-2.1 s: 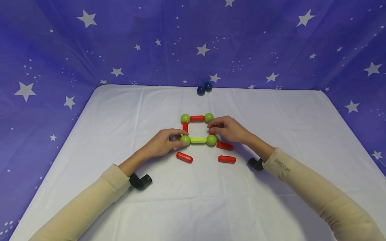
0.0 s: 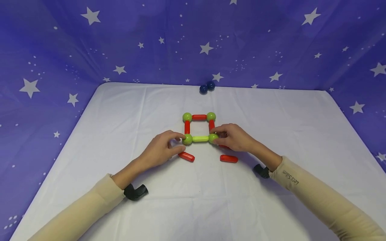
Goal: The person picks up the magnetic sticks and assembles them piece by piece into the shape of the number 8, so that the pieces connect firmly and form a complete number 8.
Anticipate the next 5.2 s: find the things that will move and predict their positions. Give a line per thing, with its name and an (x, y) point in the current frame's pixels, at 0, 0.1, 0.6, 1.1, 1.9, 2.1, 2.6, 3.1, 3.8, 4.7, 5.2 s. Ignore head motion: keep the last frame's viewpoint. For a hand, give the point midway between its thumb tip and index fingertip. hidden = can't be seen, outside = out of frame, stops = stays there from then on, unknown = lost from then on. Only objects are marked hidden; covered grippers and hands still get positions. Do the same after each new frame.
red magnetic stick: (187, 157) (187, 157) (186, 156) (185, 154) (177, 145) (177, 146) (186, 152) stops
left hand: (185, 145) (185, 150) (185, 159) (184, 157) (175, 147) (176, 148) (188, 153) (190, 154) (186, 127) (205, 85) (205, 88)

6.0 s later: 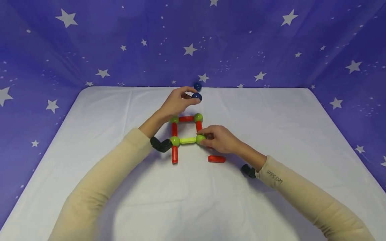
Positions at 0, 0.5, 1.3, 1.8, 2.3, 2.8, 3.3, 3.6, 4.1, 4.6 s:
blue magnetic ball: (197, 98) (174, 158) (175, 173) (174, 168) stops
left hand: (198, 98) (175, 158) (175, 174) (175, 170) stops
right hand: (198, 140) (197, 140) (197, 140) (197, 140) (197, 140) (197, 140) (197, 140) (197, 140) (197, 140) (212, 151)

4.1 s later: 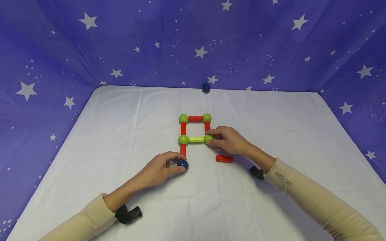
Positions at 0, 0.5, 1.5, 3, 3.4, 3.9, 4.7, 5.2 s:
red magnetic stick: (224, 159) (224, 159) (224, 159) (197, 165) stops
right hand: (206, 139) (220, 150) (223, 161) (195, 167) (197, 165) (209, 106) (204, 86) (205, 90)

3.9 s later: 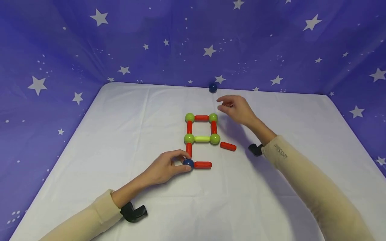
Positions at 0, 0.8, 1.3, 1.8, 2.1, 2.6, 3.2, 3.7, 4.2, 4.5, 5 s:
blue magnetic ball: (213, 88) (214, 86) (215, 91) (212, 90) (216, 103) (219, 149) (224, 162) (218, 166) stops
right hand: (216, 106) (211, 85) (212, 90) (210, 89) (214, 102) (217, 150) (222, 164) (215, 167) (216, 166) (225, 149) (227, 149)

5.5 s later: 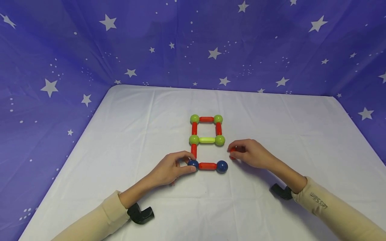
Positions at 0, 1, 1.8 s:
red magnetic stick: (233, 153) (225, 154) (221, 153)
right hand: (229, 154) (221, 155) (219, 154)

